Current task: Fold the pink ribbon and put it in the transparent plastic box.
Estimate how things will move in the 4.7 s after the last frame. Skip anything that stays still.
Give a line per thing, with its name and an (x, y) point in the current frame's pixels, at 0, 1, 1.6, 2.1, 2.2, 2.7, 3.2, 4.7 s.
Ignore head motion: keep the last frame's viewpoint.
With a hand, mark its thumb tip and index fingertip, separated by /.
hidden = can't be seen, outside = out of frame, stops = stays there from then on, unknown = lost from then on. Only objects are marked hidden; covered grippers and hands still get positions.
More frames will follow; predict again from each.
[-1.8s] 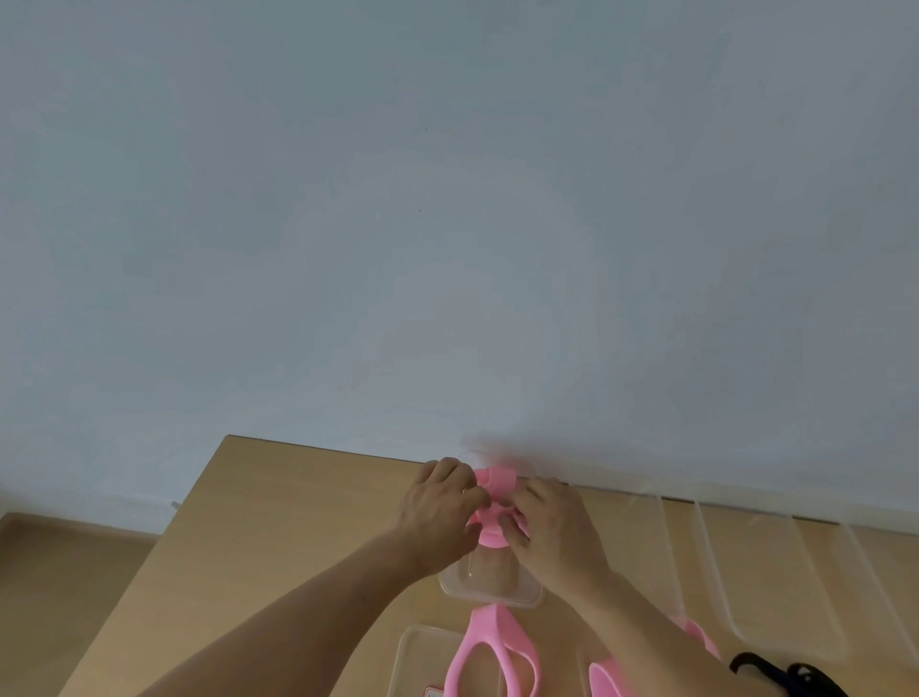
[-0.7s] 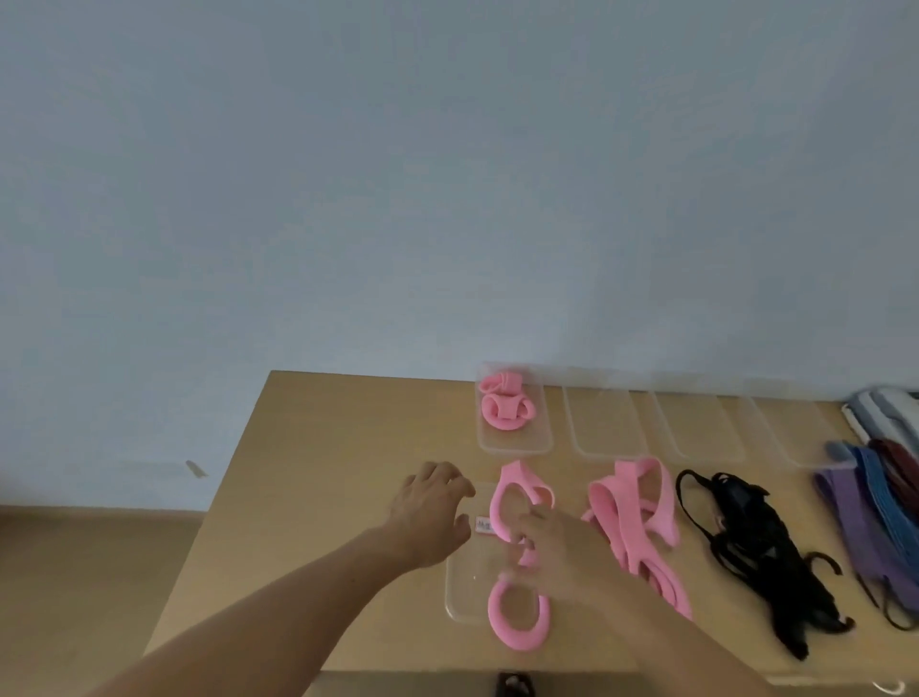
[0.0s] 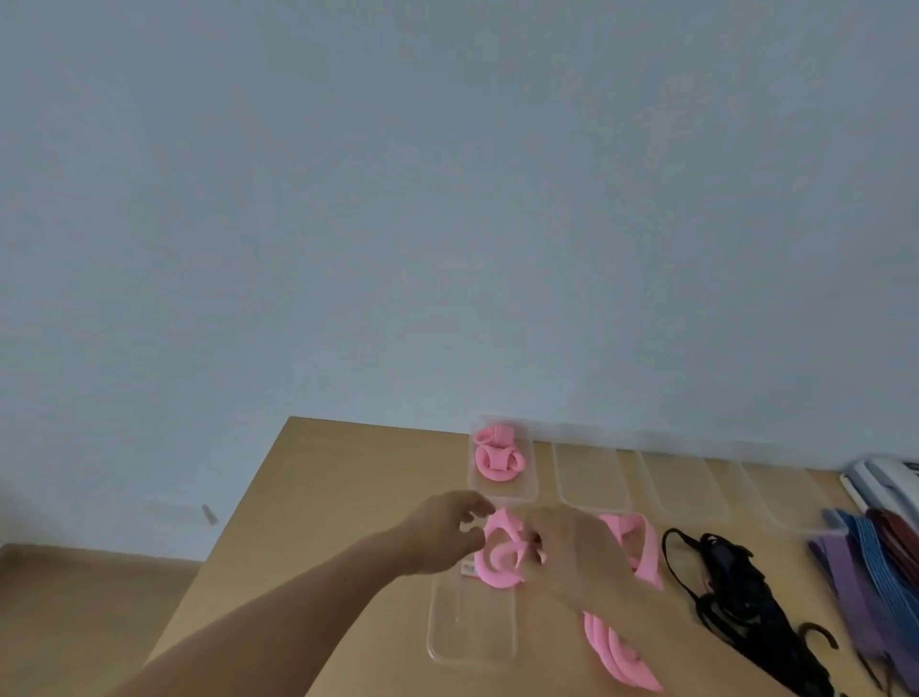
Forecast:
pink ribbon with loop handles: (501, 549) (537, 453) (515, 453) (533, 460) (525, 460) (504, 452) (512, 428) (522, 442)
left hand: (479, 531)/(489, 507) (515, 349)/(527, 387) (513, 373)/(511, 385) (521, 394)/(518, 410) (509, 389)/(519, 411) (505, 380)/(502, 387) (514, 381)/(522, 412) (526, 414)/(528, 410)
right hand: (524, 544)/(526, 541) (544, 354)/(538, 346) (547, 362)/(534, 389) (536, 385)/(519, 379) (537, 383)/(516, 375) (527, 377)/(524, 355) (524, 390)/(528, 377) (527, 401)/(525, 387)

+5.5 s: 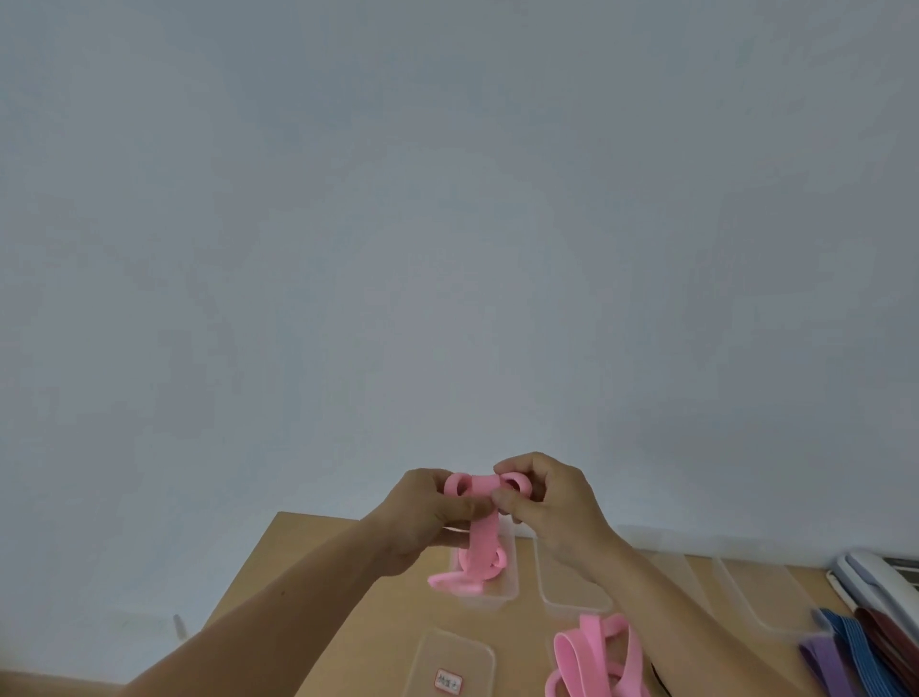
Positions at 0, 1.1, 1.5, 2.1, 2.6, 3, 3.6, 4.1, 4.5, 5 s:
pink ribbon with loop handles: (484, 517) (478, 540) (476, 507) (482, 521) (481, 522) (477, 520) (479, 514) (484, 508) (487, 507) (482, 499)
left hand: (491, 507)/(492, 500) (479, 520)/(469, 466) (477, 509)/(497, 498) (492, 514)/(485, 481) (487, 515)/(501, 505) (480, 498)/(492, 502) (479, 527)/(477, 512) (479, 494)/(482, 494) (486, 512)/(480, 486) (490, 516)/(478, 488)
right hand: (496, 495)/(495, 473) (482, 495)/(487, 488) (487, 504)/(486, 478) (488, 488)/(490, 491) (488, 497)/(491, 476) (482, 515)/(484, 482) (484, 512)/(486, 485) (489, 520)/(489, 487) (504, 525)/(492, 491) (496, 494)/(495, 484)

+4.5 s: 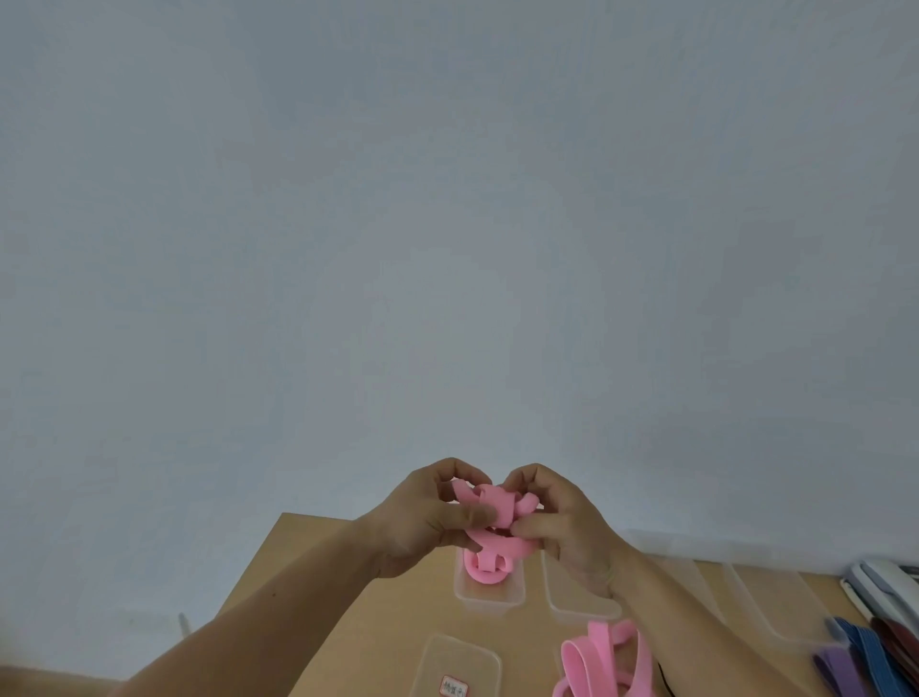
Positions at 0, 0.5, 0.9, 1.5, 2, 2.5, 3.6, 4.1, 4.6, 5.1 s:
pink ribbon with loop handles: (495, 514) (490, 505) (492, 522) (459, 511) (447, 508) (460, 544) (489, 571) (483, 583) (485, 596) (486, 597)
left hand: (494, 520)/(488, 493) (499, 525)/(486, 494) (484, 515)/(480, 518) (448, 504)/(443, 501) (417, 489)/(426, 499) (433, 521)/(431, 533) (474, 557)/(471, 561) (471, 560)/(478, 553) (467, 603)/(466, 595) (470, 599)/(464, 596)
right hand: (513, 534)/(500, 498) (505, 501)/(503, 490) (495, 527)/(499, 503) (458, 514)/(474, 497) (453, 501)/(449, 488) (459, 531)/(458, 526) (500, 561)/(496, 559) (490, 565)/(490, 572) (499, 606)/(503, 595) (498, 607)/(501, 594)

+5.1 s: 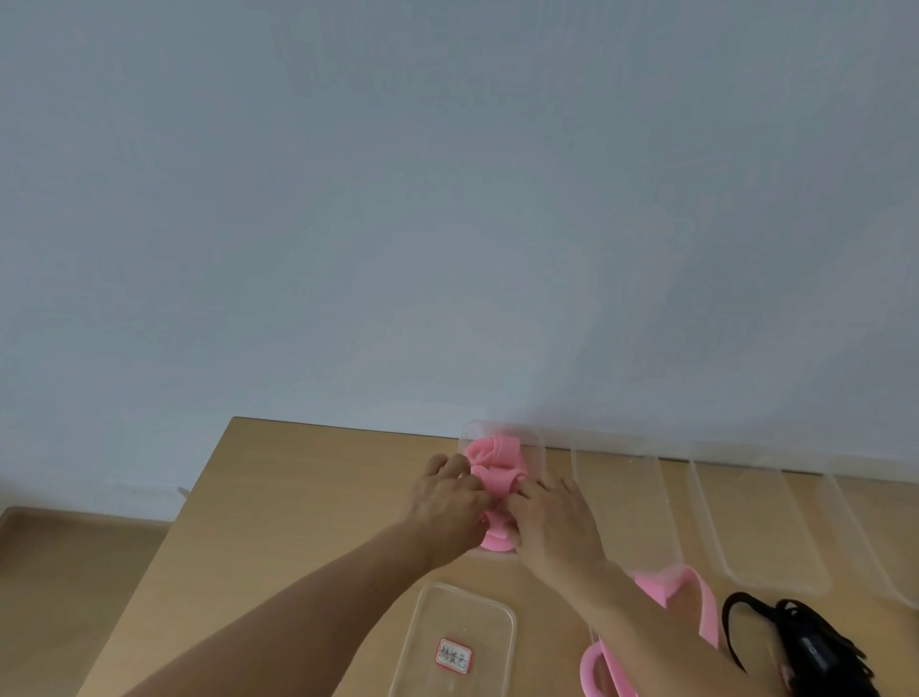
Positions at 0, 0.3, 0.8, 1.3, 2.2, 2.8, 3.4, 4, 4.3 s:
transparent lid with label: (454, 657) (454, 657) (454, 657) (446, 691) (494, 504) (496, 495) (506, 494) stops
left hand: (474, 541)/(466, 535) (467, 531)/(472, 533) (460, 517)/(462, 489) (406, 629)/(406, 593) (442, 478)/(445, 459) (453, 467)/(452, 457) (522, 487)/(500, 433) (510, 485)/(501, 431) (510, 485)/(501, 430)
right hand: (511, 544)/(516, 532) (506, 543)/(509, 526) (508, 531)/(510, 528) (476, 670)/(511, 667) (520, 487)/(531, 485) (543, 469)/(545, 473) (527, 464)/(522, 440) (518, 540)/(527, 459) (527, 542)/(532, 463)

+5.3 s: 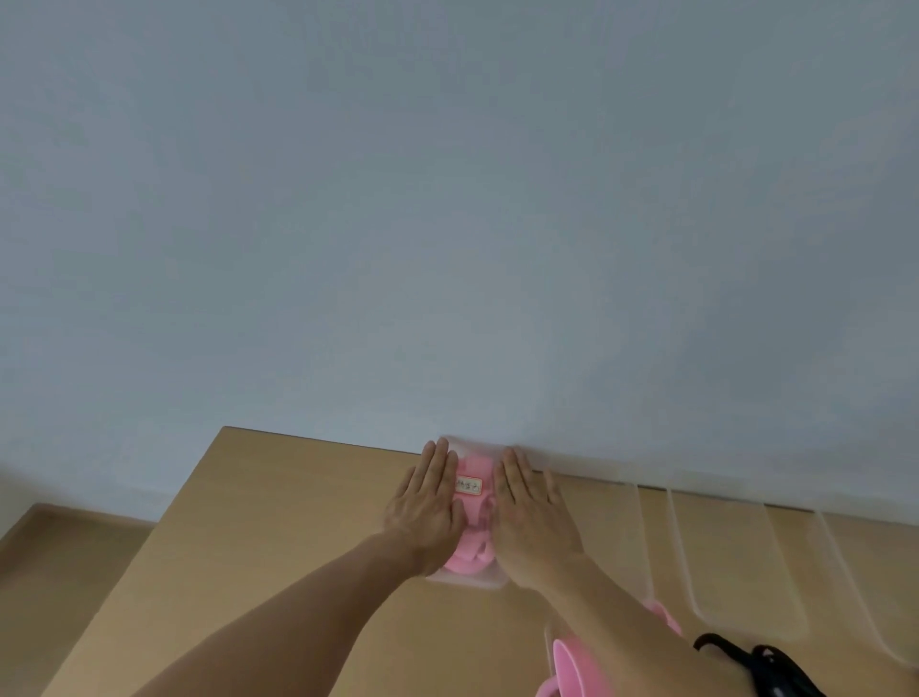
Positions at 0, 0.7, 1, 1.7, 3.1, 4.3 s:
transparent lid with label: (471, 513) (468, 572) stops
pink ribbon with loop handles: (577, 671) outside outside outside (636, 658) (625, 625)
left hand: (462, 492)/(450, 445) (531, 634)/(541, 618) outside/(577, 684) (613, 687)/(623, 661) (685, 577)/(683, 667) (665, 598)/(670, 623)
right hand: (480, 505)/(504, 455) outside outside outside (707, 590)/(702, 615) (692, 620)/(693, 633)

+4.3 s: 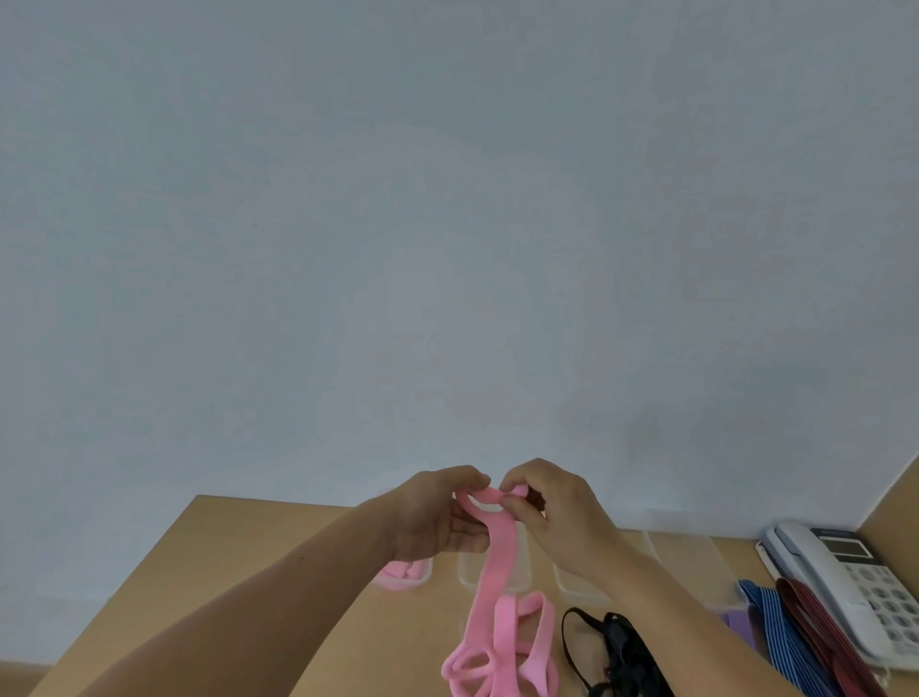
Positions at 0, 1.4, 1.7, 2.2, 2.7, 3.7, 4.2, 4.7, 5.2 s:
pink ribbon with loop handles: (497, 563) (483, 546) (485, 549) (495, 527) (486, 516) (486, 500) (491, 504) (493, 501) (493, 495)
left hand: (489, 485)/(496, 505) (491, 490)/(497, 499) (486, 477)/(501, 497) (511, 463)/(506, 452) (513, 456)/(498, 471) (498, 468)/(492, 447) (502, 461)/(511, 464) (503, 459)/(510, 462) (514, 457)/(498, 449)
right hand: (503, 497)/(501, 498) (498, 487)/(499, 482) (501, 490)/(500, 481) (512, 475)/(499, 471) (511, 455)/(508, 449) (512, 455)/(508, 450) (509, 456)/(520, 448) (504, 467)/(515, 451) (507, 458)/(507, 457)

